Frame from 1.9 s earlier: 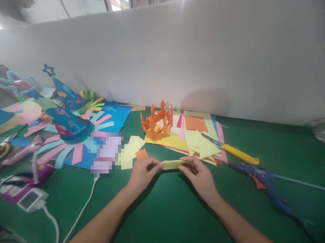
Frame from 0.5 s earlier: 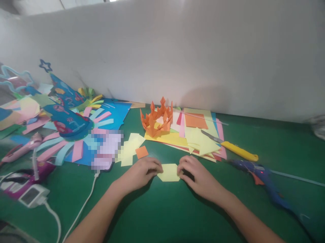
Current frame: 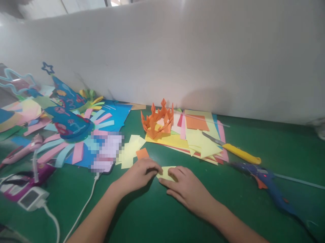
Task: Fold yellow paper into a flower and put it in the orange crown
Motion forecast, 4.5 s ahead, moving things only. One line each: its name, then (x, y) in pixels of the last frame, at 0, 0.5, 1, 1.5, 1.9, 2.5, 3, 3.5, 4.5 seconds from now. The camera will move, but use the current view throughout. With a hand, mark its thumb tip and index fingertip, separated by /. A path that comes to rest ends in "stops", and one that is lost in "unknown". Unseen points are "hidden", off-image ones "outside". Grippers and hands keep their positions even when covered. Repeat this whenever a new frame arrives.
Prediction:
left hand: (156, 170)/(163, 174) (155, 171)/(162, 173) (156, 174)/(163, 178) (159, 173)/(162, 178) (156, 172)/(161, 176) (156, 173)/(161, 175) (156, 173)/(162, 175) (159, 175)/(163, 174) (160, 177)/(163, 180)

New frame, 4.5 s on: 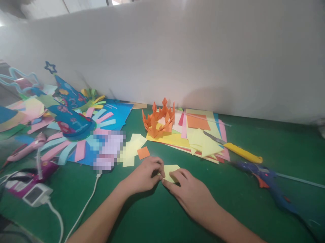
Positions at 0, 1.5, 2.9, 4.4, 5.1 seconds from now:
left hand: (161, 175)/(164, 178) (169, 175)/(169, 181) (165, 171)/(166, 177) (166, 177)/(175, 181) (161, 178)/(170, 183)
right hand: (174, 189)/(163, 181) (178, 175)/(179, 180) (177, 172)/(181, 177) (186, 171)/(181, 170) (181, 172)/(171, 165)

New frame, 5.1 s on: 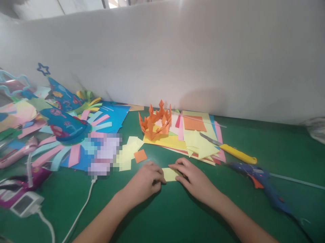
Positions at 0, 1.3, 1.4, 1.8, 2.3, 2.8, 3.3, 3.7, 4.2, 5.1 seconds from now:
left hand: (158, 181)/(167, 186) (163, 174)/(165, 179) (163, 174)/(164, 180) (163, 174)/(163, 181) (162, 174)/(162, 177) (160, 174)/(159, 182) (163, 179)/(164, 179) (163, 179)/(164, 184) (162, 177)/(162, 186) (163, 180)/(169, 185)
right hand: (178, 175)/(168, 168) (173, 171)/(170, 174) (173, 173)/(170, 177) (173, 179)/(170, 178) (173, 178)/(171, 179) (173, 179)/(170, 177) (173, 178)/(171, 179) (173, 179)/(171, 177) (174, 178)/(172, 180) (180, 178)/(173, 178)

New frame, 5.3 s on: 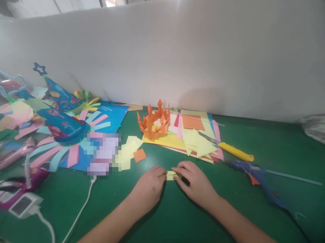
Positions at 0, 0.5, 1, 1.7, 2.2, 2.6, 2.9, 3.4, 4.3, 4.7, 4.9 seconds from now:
small folded yellow paper: (171, 175) (173, 176) (173, 176) (174, 176) (173, 173) (172, 170) (172, 174) (174, 175) (167, 166) stops
left hand: (163, 178)/(169, 183) (161, 180)/(171, 178) (160, 180)/(170, 180) (166, 180)/(170, 181) (169, 174)/(168, 178) (170, 171)/(169, 174) (174, 170)/(171, 175) (175, 170)/(174, 175) (165, 162)/(164, 173) (164, 161)/(162, 169) (165, 162)/(162, 171)
right hand: (176, 175)/(171, 172) (176, 174)/(172, 174) (178, 176)/(173, 177) (184, 174)/(178, 176) (176, 180)/(172, 172) (177, 171)/(175, 167) (178, 168)/(178, 166) (177, 163)/(181, 168) (167, 164)/(167, 163) (166, 165)/(165, 165) (165, 166)/(164, 167)

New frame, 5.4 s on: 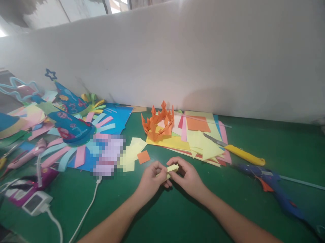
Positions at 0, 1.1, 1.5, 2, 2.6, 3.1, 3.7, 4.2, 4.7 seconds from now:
small folded yellow paper: (171, 170) (170, 171) (168, 166) (164, 167) (164, 167) (162, 164) (162, 163) (162, 163) (165, 164)
left hand: (170, 166)/(166, 173) (173, 169)/(169, 172) (168, 163)/(166, 168) (169, 164)/(167, 164) (169, 166)/(167, 165) (167, 163)/(165, 161) stops
right hand: (170, 171)/(168, 167) (171, 169)/(170, 166) (169, 167)/(169, 158) (171, 169)/(170, 169) (170, 170)/(169, 173) (169, 170)/(168, 162) (167, 173)/(166, 167) stops

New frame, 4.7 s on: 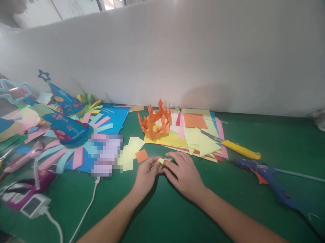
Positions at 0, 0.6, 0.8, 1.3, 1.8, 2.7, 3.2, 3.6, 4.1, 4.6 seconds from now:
small folded yellow paper: (162, 161) (162, 162) (165, 163) (164, 164) (161, 166) (161, 167) stops
left hand: (163, 160)/(164, 159) (162, 158)/(162, 157) (164, 162)/(165, 158) (165, 162)/(164, 157) (165, 167)/(163, 163) (167, 166)/(165, 165) (169, 167)/(166, 166) (168, 167)/(165, 166) (167, 168)/(165, 165) (167, 171)/(165, 166)
right hand: (167, 168)/(163, 165) (168, 164)/(166, 155) (167, 165)/(165, 162) (167, 165)/(166, 162) (168, 166)/(165, 166) (166, 166)/(168, 168) (168, 163)/(171, 170) (170, 160)/(172, 171) (169, 160)/(174, 170) (170, 160)/(175, 167)

